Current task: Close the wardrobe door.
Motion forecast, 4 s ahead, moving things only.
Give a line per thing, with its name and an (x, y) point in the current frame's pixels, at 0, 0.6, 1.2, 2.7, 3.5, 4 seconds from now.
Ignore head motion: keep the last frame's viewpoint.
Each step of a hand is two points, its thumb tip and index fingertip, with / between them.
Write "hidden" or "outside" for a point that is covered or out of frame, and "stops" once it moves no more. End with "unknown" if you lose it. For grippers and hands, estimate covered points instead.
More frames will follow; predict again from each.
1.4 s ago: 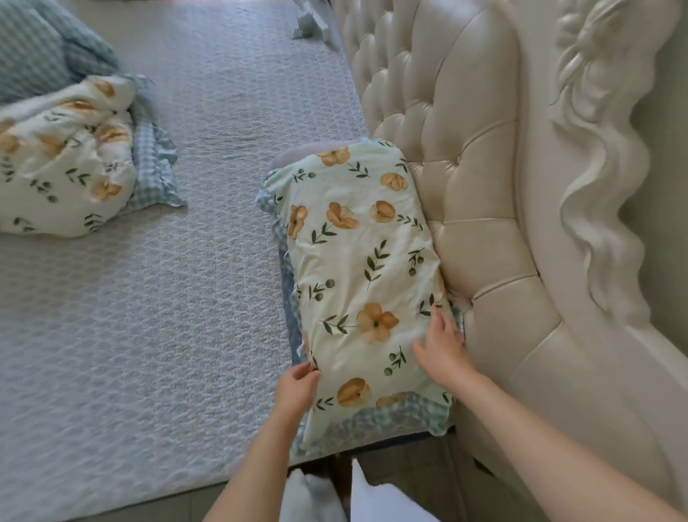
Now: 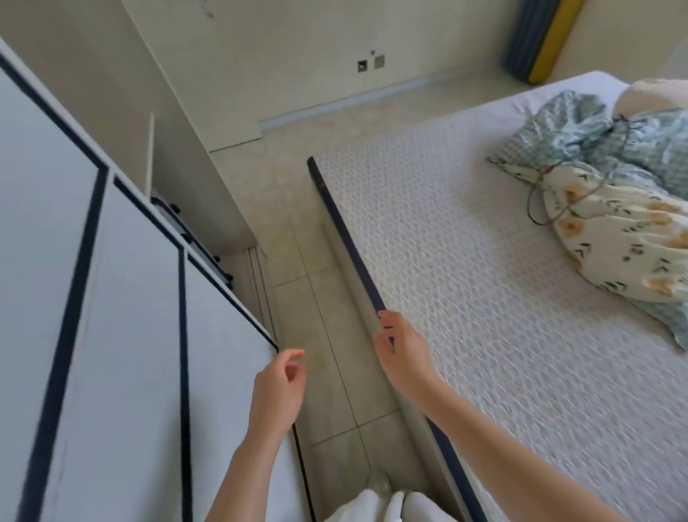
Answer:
white sliding wardrobe door with black trim: (91, 344) (91, 344) outside (24, 165) (51, 123) (63, 107)
left hand: (298, 366)/(306, 354) (191, 309)/(196, 287) (101, 320)/(48, 281) (153, 169)/(112, 130) (150, 141)/(122, 93) (152, 127)/(126, 80)
right hand: (379, 333)/(378, 312) (192, 236)/(184, 234) (75, 228)/(103, 214) (120, 96)/(129, 99) (126, 67)/(134, 70) (129, 55)/(136, 60)

